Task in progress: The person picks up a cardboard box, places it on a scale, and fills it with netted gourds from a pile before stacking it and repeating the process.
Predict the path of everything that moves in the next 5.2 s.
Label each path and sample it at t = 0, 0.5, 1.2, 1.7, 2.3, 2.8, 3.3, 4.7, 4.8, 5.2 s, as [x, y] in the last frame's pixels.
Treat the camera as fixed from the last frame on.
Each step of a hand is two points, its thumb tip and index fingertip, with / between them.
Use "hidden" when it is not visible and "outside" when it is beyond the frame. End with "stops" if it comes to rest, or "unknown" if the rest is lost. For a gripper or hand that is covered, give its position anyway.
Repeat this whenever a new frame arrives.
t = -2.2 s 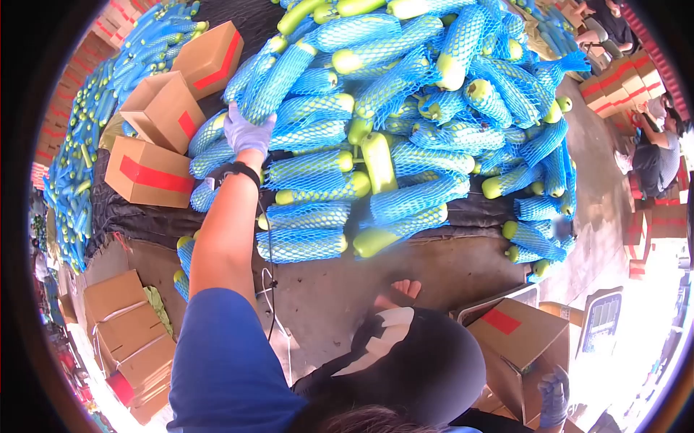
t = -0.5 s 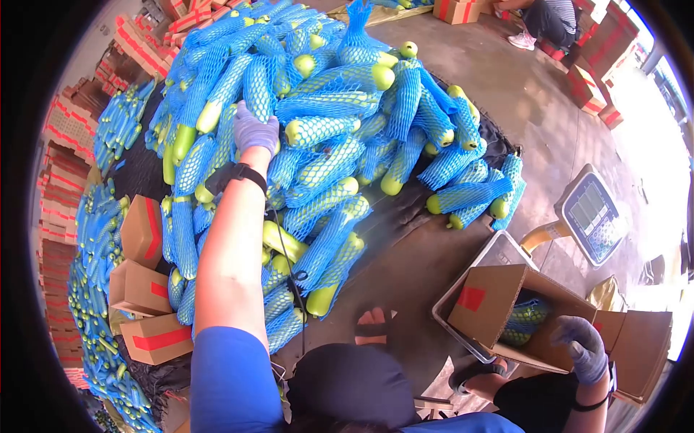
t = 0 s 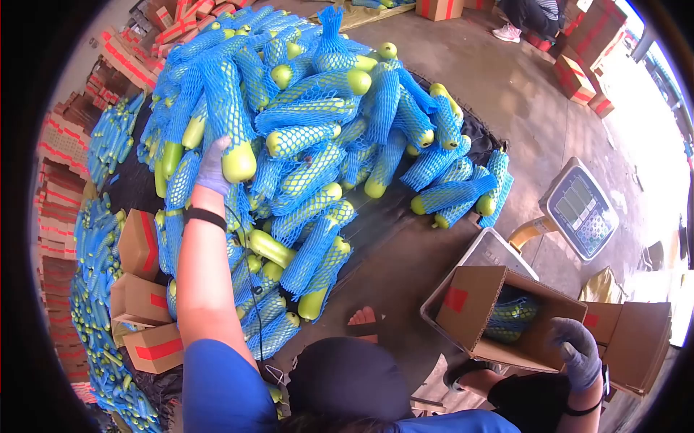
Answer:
gourd in blue net: [228, 117] [629, 372] hidden hidden [618, 393] [639, 343] [499, 331] [507, 339] [498, 335] [508, 330]
cardboard box with red tape: [510, 318] [510, 318] [510, 318] [510, 318] [510, 318] [510, 318] [509, 302] [504, 304] [492, 295] [498, 299]
left hand: [226, 137]/[243, 136] outside/[615, 359] outside/[583, 425] outside/[627, 386] [588, 432]/[602, 359] [560, 412]/[570, 357] [478, 328]/[455, 338] [492, 310]/[456, 310] [486, 308]/[456, 305] [466, 281]/[436, 276]
right hand: [562, 348]/[556, 321] outside/[560, 361] unknown

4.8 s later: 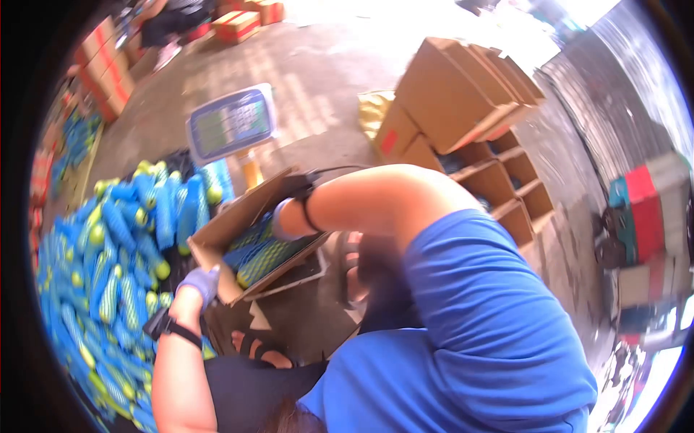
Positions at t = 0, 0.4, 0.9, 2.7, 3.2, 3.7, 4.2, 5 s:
gourd in blue net: [271, 258] [280, 245] hidden hidden hidden hidden hidden hidden
cardboard box with red tape: [256, 238] [259, 237] [248, 200] [544, 153] [534, 148] stops
left hand: [218, 263]/[214, 282] [209, 262]/[202, 278] [196, 232]/[186, 240] [537, 117]/[536, 113] [483, 99]/[478, 75] [416, 63]/[410, 62] [423, 31]/[419, 28] unknown
right hand: [304, 230]/[298, 228] [278, 203]/[281, 185] [321, 180]/[317, 178] [575, 188]/[572, 191] [572, 177]/[571, 178] [514, 114]/[503, 129] [501, 100]/[491, 110] [440, 128]/[438, 140]

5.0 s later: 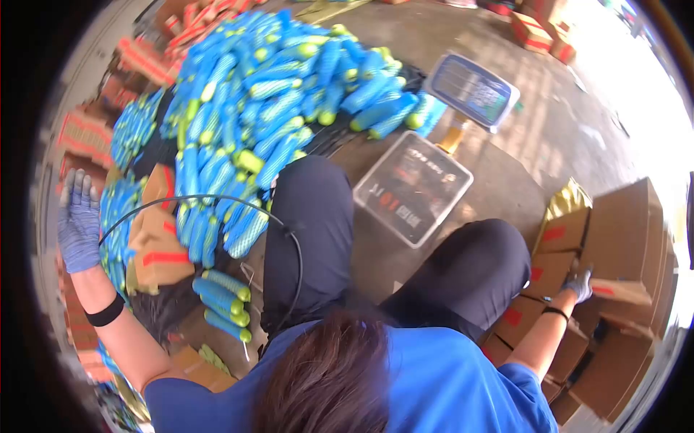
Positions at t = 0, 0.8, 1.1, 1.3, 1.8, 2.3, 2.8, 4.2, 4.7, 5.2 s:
cardboard box with red tape: [163, 263] [153, 267] [155, 265] [158, 281] [175, 307] [178, 311] [180, 320] [150, 288] [292, 104] [437, 174]
left hand: [70, 193]/[79, 172] [170, 280]/[162, 277] [164, 266]/[150, 262] [167, 285]/[155, 292] [176, 295]/[171, 284] [178, 296]/[170, 291] [197, 306]/[195, 306] [160, 298]/[155, 290] [256, 155]/[270, 151] [262, 176]/[259, 163]
right hand: [590, 265]/[580, 272] [548, 100]/[545, 104] [504, 82]/[509, 83] [513, 94]/[518, 98] [523, 81]/[530, 88] [572, 116]/[567, 123] [542, 136]/[539, 137] [530, 104]/[515, 98] [281, 88]/[291, 40] [457, 149]/[463, 143]

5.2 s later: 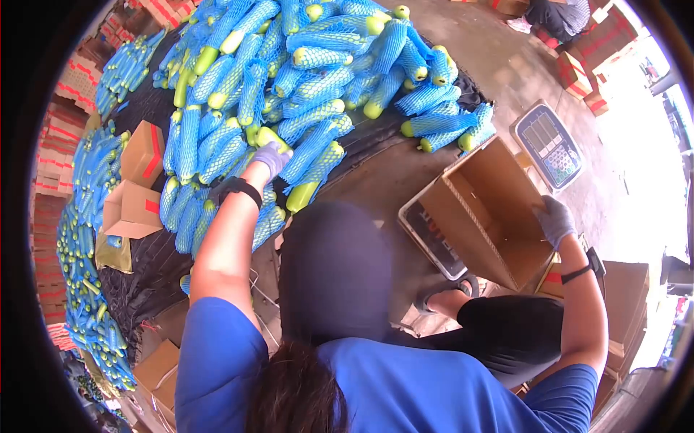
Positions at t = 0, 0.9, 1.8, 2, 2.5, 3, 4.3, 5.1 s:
cardboard box with red tape: [490, 214] [473, 211] stops
gourd in blue net: [313, 148] [320, 132] [523, 183] [474, 204] hidden hidden hidden hidden
gourd in blue net: [316, 176] hidden [317, 161] [313, 161] [306, 152] [487, 132] [468, 219] hidden
left hand: [285, 165]/[283, 147] [319, 149]/[334, 135] [311, 185]/[297, 162] [315, 183]/[302, 161] [306, 174]/[317, 150] [480, 164]/[490, 117] [425, 207]/[440, 200] [318, 170]/[312, 155]
right hand: [533, 211]/[537, 204] [496, 180]/[502, 153] [523, 171]/[521, 159] [459, 208]/[471, 187] [455, 201]/[463, 201] [484, 168]/[476, 115] [465, 234]/[474, 217] [480, 236]/[481, 232]

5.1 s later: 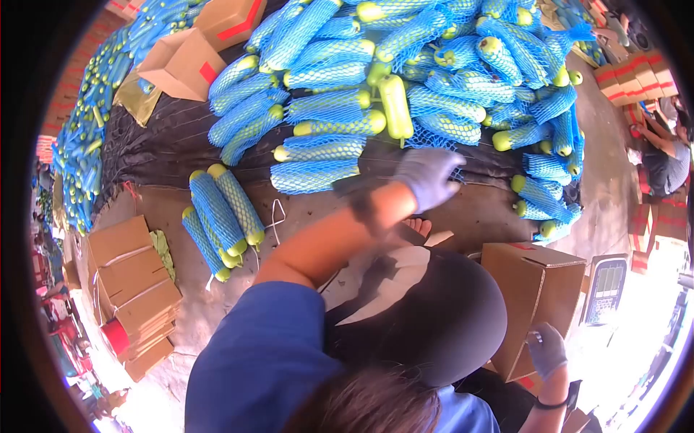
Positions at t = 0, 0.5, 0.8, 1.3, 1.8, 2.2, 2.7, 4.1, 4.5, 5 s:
gourd in blue net: [314, 175] [329, 176] [551, 254] [570, 366] [543, 302] [565, 326] [565, 326] hidden [559, 320] [516, 246]
left hand: [455, 183]/[460, 163] [329, 189]/[327, 162] [506, 222]/[545, 206] [584, 334]/[618, 321] [600, 266]/[614, 252] [594, 249]/[604, 229] [355, 159]/[352, 165] [342, 197]/[333, 190] [333, 130]/[327, 111] [344, 134]/[333, 111]
right hand: [531, 337]/[531, 334] [552, 344]/[554, 336] [582, 334]/[625, 301] [536, 366]/[546, 350] [511, 318]/[528, 305] [526, 329]/[538, 315] [510, 348]/[527, 332] [517, 307]/[520, 293] [561, 327]/[557, 313] [503, 277]/[503, 240]

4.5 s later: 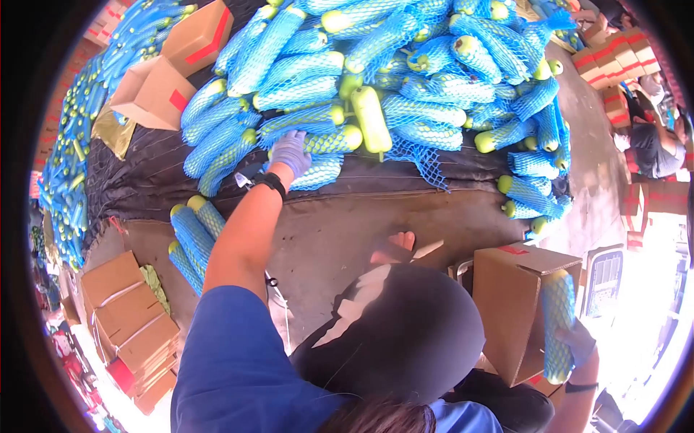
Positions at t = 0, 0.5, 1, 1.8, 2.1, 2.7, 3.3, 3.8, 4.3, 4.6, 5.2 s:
gourd in blue net: [558, 325] [506, 269] [412, 203] [422, 196] [422, 206] [430, 227] [422, 195] [413, 183] stops
gourd in blue net: [314, 172] [314, 172] [314, 172] [314, 172] [314, 172] [314, 172] [302, 183] [403, 188] [434, 222] [440, 222] [574, 335]
gourd in blue net: [301, 123] [301, 123] [301, 123] [301, 123] [301, 123] [301, 123] [301, 123] [301, 123] [306, 120] [311, 142] [317, 79]
left hand: [308, 151]/[300, 131] [320, 155]/[307, 130] [316, 155]/[304, 128] [330, 132]/[315, 122] [382, 146]/[372, 134] [306, 208]/[295, 179] [316, 195]/[308, 174] [412, 188]/[415, 170] [298, 137]/[298, 104] [305, 160]/[307, 137] [335, 101]/[360, 52]
right hand: [560, 332]/[556, 317] [496, 302]/[494, 260] [408, 193]/[408, 199] [419, 189]/[424, 190] [430, 198]/[417, 198] [446, 229]/[418, 225] [424, 186]/[422, 190] [408, 217]/[402, 170] [433, 242]/[427, 214] [439, 244]/[430, 214] [579, 358]/[563, 344]

